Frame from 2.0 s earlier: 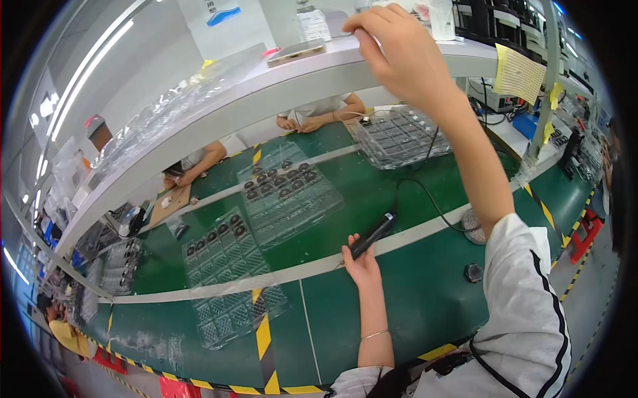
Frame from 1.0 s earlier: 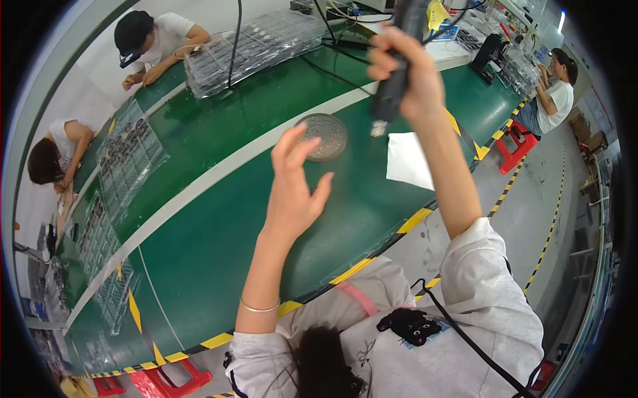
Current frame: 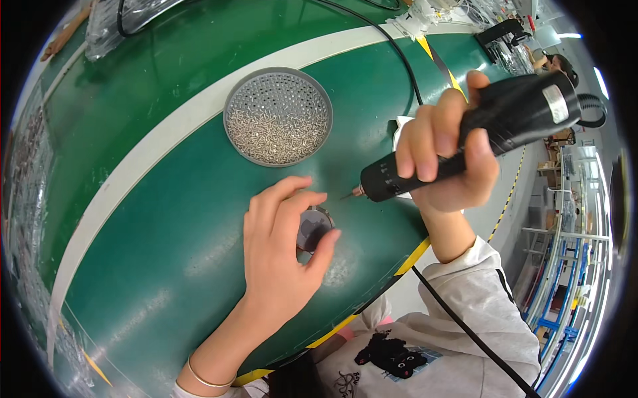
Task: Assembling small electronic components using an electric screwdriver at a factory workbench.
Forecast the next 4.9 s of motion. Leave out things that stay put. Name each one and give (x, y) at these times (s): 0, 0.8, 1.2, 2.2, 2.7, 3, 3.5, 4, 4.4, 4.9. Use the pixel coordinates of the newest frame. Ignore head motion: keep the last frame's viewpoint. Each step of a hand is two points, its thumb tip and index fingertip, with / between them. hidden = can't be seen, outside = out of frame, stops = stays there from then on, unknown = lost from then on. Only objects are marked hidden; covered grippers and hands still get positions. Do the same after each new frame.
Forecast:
black electric screwdriver: (474, 134) (466, 157) (465, 161) (462, 175) (461, 155) (460, 142) (466, 165) (464, 183) (446, 180) (441, 180)
round watch case: (313, 230) (317, 231) (310, 224) (311, 225) (303, 215) (298, 209) (306, 224) (314, 229) (323, 222) (324, 220)
left hand: (327, 234)/(320, 200) (335, 233)/(331, 206) (331, 232)/(334, 221) (337, 237)/(333, 225) unknown
right hand: (491, 141)/(469, 60) (510, 151)/(486, 82) (517, 150)/(486, 84) (517, 174)/(494, 97) unknown

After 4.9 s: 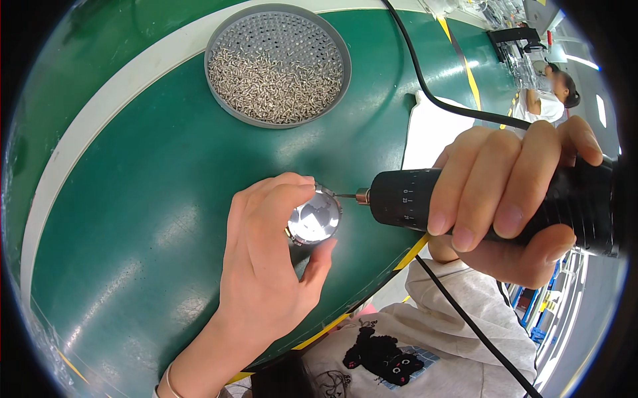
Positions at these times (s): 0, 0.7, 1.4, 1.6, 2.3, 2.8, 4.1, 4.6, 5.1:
black electric screwdriver: (500, 202) (496, 216) (470, 224) (511, 204) (500, 131) (485, 140) (492, 89) outside (390, 2)
round watch case: (313, 215) (314, 214) (317, 211) (327, 212) (306, 219) stops
left hand: (316, 243)/(311, 187) (320, 242)/(309, 181) (322, 240)/(307, 181) (327, 240)/(318, 180) (282, 210)/(276, 165) (306, 227)/(295, 235) (309, 156)/(322, 100) (288, 55)/(308, 42) (291, 66)/(294, 56)
right hand: (552, 270)/(581, 123) (536, 305)/(592, 139) (502, 341)/(587, 190) (542, 302)/(593, 138) (560, 155)/(547, 55) (570, 127)/(516, 45) (553, 71)/(511, 14) outside outside

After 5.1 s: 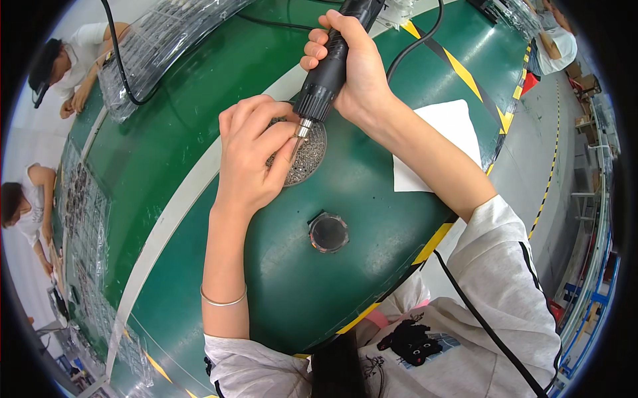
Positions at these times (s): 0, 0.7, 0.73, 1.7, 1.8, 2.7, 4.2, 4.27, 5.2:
black electric screwdriver: (336, 58) (351, 55) (350, 56) (355, 63) (356, 60) (353, 142) (423, 60) stops
left hand: (294, 139)/(292, 133) (282, 141)/(288, 125) (281, 141)/(287, 125) (311, 130)/(303, 127) (308, 133)/(300, 129) (307, 227)/(296, 211) (328, 215)/(325, 208) (324, 215)/(324, 206) (313, 208)/(312, 204)
right hand: (332, 12)/(329, 31) (353, 8)/(349, 24) (354, 8)/(351, 24) (361, 18)/(359, 32) (363, 16)/(360, 29) (373, 106)/(305, 71) (438, 9)/(417, 12) stops

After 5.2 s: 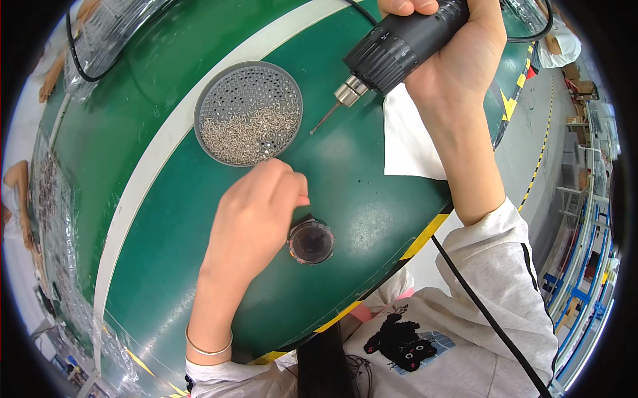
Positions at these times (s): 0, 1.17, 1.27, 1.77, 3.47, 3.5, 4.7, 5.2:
black electric screwdriver: (439, 20) (405, 107) (411, 104) (390, 135) (332, 227) (330, 228) (252, 259) (424, 129)
round watch case: (311, 242) (311, 242) (311, 242) (311, 242) (309, 232) (310, 232) (308, 226) (313, 228)
left hand: (287, 193)/(286, 189) (302, 220)/(287, 210) (304, 220)/(291, 213) (303, 218)/(295, 213) (319, 251)/(278, 200) (319, 251)/(277, 200) (316, 249)/(285, 202) (337, 255)/(292, 199)
right hand: outside (463, 15)/outside (464, 11)/outside (508, 83)/(362, 9) (434, 309)/(259, 168) (430, 314)/(257, 173) (275, 365)/(142, 259) (503, 152)/outside

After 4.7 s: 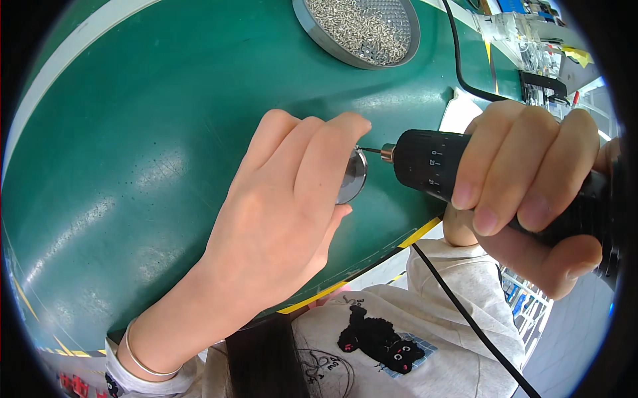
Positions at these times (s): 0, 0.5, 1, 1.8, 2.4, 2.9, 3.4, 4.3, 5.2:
black electric screwdriver: (516, 187) (558, 165) (560, 168) (548, 182) (547, 190) (547, 188) (561, 180) (568, 185) (548, 161)
round watch case: (345, 175) (358, 180) (363, 177) (362, 171) (363, 171) (378, 179) (376, 179) hidden (359, 177)
left hand: (331, 207)/(370, 130) (348, 224)/(384, 132) (377, 194)/(397, 159) (380, 190)/(390, 177) (378, 194)/(389, 172) (369, 207)/(405, 136) (369, 209)/(403, 133) (386, 214)/(401, 182) (370, 200)/(383, 159)

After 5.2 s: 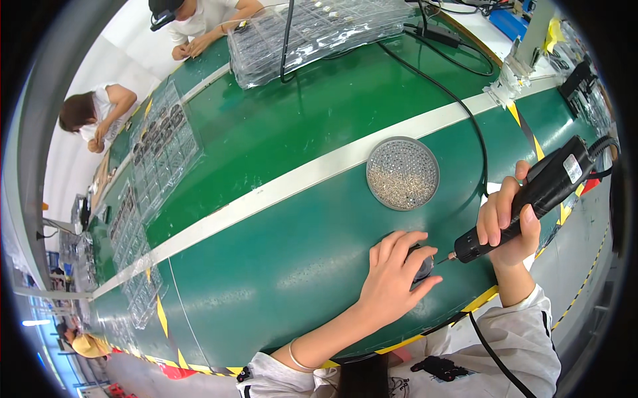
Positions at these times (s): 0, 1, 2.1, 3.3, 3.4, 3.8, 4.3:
black electric screwdriver: (526, 202) (516, 186) (525, 195) (527, 210) (529, 211) (529, 224) (524, 228)
left hand: (433, 279)/(432, 251) (425, 278)/(432, 260) (430, 285)/(435, 257) (429, 281)/(427, 274) (428, 280)/(425, 273) stops
right hand: (531, 204)/(516, 168) (500, 197)/(493, 163) (516, 197)/(503, 163) (535, 213)/(513, 175) (541, 215)/(519, 172) (550, 233)/(535, 172) (551, 239)/(537, 178)

